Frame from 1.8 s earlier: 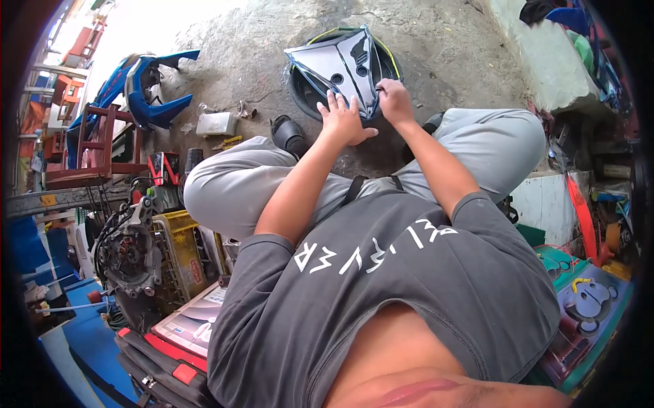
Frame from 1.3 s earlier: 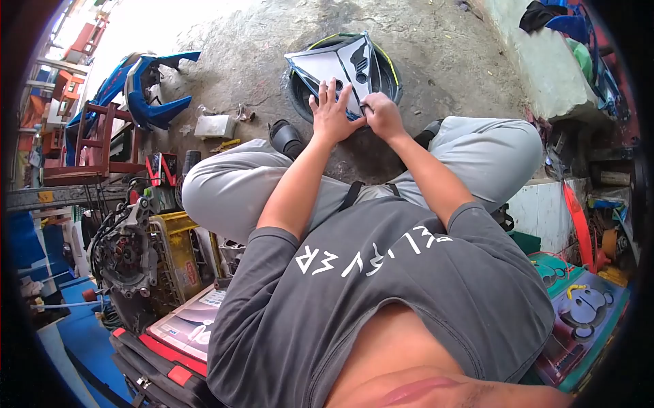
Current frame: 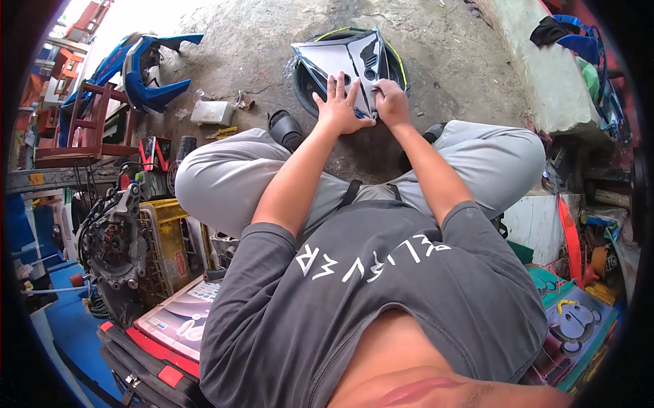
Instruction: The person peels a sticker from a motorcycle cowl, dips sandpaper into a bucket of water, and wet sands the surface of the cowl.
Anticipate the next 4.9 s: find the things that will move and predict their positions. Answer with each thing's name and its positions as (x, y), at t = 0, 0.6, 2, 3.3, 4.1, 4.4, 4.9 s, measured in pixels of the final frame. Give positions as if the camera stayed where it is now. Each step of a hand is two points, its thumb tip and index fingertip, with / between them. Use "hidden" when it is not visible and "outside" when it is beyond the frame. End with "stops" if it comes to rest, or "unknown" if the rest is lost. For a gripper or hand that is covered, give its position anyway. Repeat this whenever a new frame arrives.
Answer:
white and blue triangular motorcycle cowl: (347, 69) (345, 69) hidden (344, 68) (349, 67) (349, 67) (354, 57)
small dark piece of sandpaper: (375, 89) (373, 86) (377, 84) (379, 83) (377, 71) (382, 52) (389, 25)
right hand: (378, 92)/(375, 87) (377, 88)/(372, 83) (380, 87)/(376, 83) (381, 84)/(377, 79) (379, 70)/(377, 66) (394, 1)/outside (390, 28)/(388, 23)

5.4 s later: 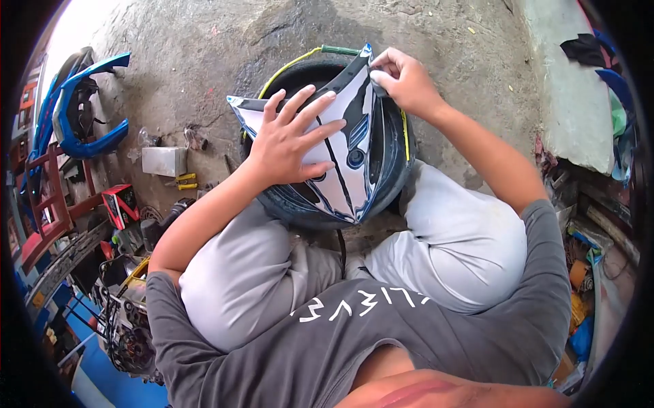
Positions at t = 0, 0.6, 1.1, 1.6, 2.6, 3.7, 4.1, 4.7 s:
small dark piece of sandpaper: (378, 84) (378, 78) (381, 90) (364, 104) (359, 105) (358, 106) (348, 131) (347, 140)
right hand: (373, 72)/(373, 65) (372, 74)/(373, 69) (374, 84)/(374, 79) (366, 102)/(366, 93) (362, 102)/(363, 94) (365, 115)/(358, 108) (367, 132)/(352, 128) (369, 139)/(352, 138)

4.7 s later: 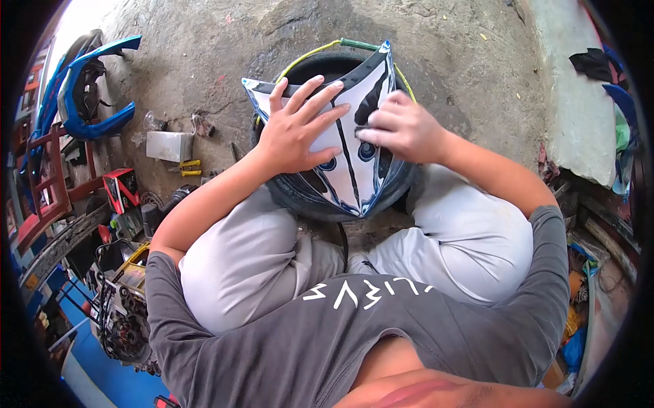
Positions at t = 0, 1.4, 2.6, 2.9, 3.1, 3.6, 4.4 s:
small dark piece of sandpaper: (361, 132) (363, 141) (371, 103) (359, 123) (391, 69) (376, 100) (352, 76)
right hand: (381, 133)/(366, 130) (382, 142)/(368, 138) (390, 106)/(374, 97) (383, 124)/(363, 118) (400, 88)/(383, 77) (393, 107)/(376, 95) (374, 79)/(359, 69)

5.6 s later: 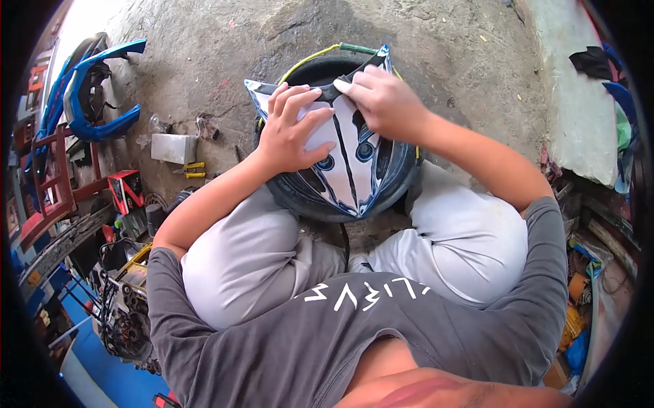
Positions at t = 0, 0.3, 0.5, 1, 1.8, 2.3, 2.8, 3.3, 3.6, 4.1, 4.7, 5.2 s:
white and blue triangular motorcycle cowl: (337, 132) (339, 133) (339, 132) (341, 135) (335, 138) (339, 141) (338, 144) (333, 148) (327, 153) (333, 150) (333, 151) (357, 138)
small dark piece of sandpaper: (341, 83) (374, 57) (380, 54) (454, 64) (526, 96) (457, 106) (398, 140) (359, 151) (341, 156) (352, 161) (360, 155) (336, 161)
left hand: (327, 143)/(331, 112) (331, 141)/(333, 112) (330, 142)/(332, 112) (333, 134)/(332, 99) (356, 137)/(361, 113) (314, 149)/(327, 130) (305, 153)/(315, 131) (290, 148)/(300, 125) (293, 148)/(303, 126) stops
right hand: (364, 95)/(345, 81) (383, 66)/(371, 56) (392, 66)/(381, 57) (459, 65)/(450, 50) (530, 96)/(526, 76) (469, 112)/(447, 88) (414, 149)/(394, 138) (365, 159)/(366, 151) (346, 151)/(339, 151) (353, 147)/(345, 149) (363, 146)/(352, 140) (348, 150)/(342, 145)

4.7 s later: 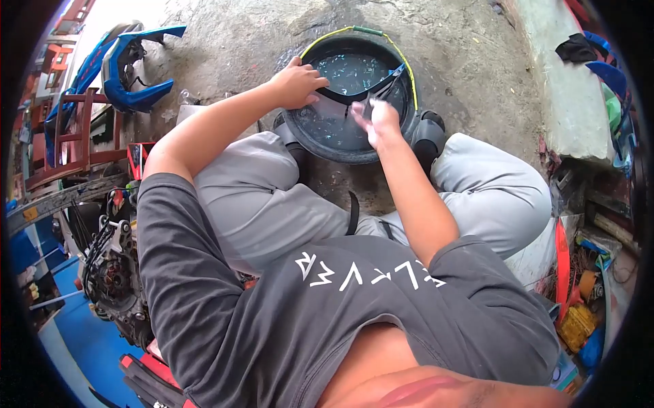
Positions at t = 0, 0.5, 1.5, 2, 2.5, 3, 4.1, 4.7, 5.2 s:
white and blue triangular motorcycle cowl: (345, 104) (365, 94) (338, 102) (345, 105) (347, 107) (346, 106) (348, 106) (346, 104) (344, 102)
small dark piece of sandpaper: (368, 109) (348, 104) (346, 107) (354, 115) (359, 118) (347, 122) (362, 117) (349, 117) (350, 112)
right hand: (370, 100)/(362, 98) (358, 95)/(353, 93) (354, 100)/(349, 97) (359, 107)/(355, 106) (354, 116)/(350, 115) (352, 111)/(347, 108) (361, 112)/(358, 110) (357, 108)/(351, 108) (359, 109)/(354, 104)

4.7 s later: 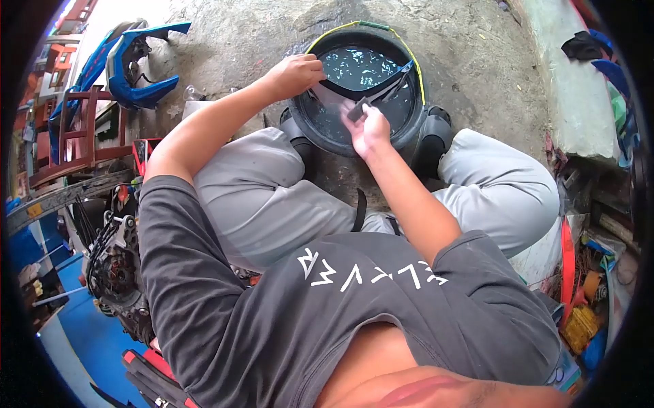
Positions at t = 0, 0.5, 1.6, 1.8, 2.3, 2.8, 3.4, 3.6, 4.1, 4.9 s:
small dark piece of sandpaper: (357, 111) (357, 107) (359, 118) (359, 105) (359, 109) (365, 110) (365, 116) (361, 103) (361, 110) (382, 113)
left hand: (316, 84)/(322, 79) (314, 84)/(322, 78) (312, 83)/(317, 71) (307, 80)/(310, 65) (301, 74)/(299, 57) (303, 76)/(305, 56) (303, 76)/(302, 57) (303, 76)/(303, 57) (307, 82)/(315, 67) (329, 111)/(314, 108)
right hand: (365, 102)/(358, 102) (366, 104)/(361, 99) (362, 107)/(359, 105) (367, 103)/(363, 98) (369, 105)/(363, 101) (373, 105)/(365, 102) (372, 105)/(365, 104) (369, 99)/(361, 96) (367, 102)/(362, 100) (388, 97)/(382, 92)

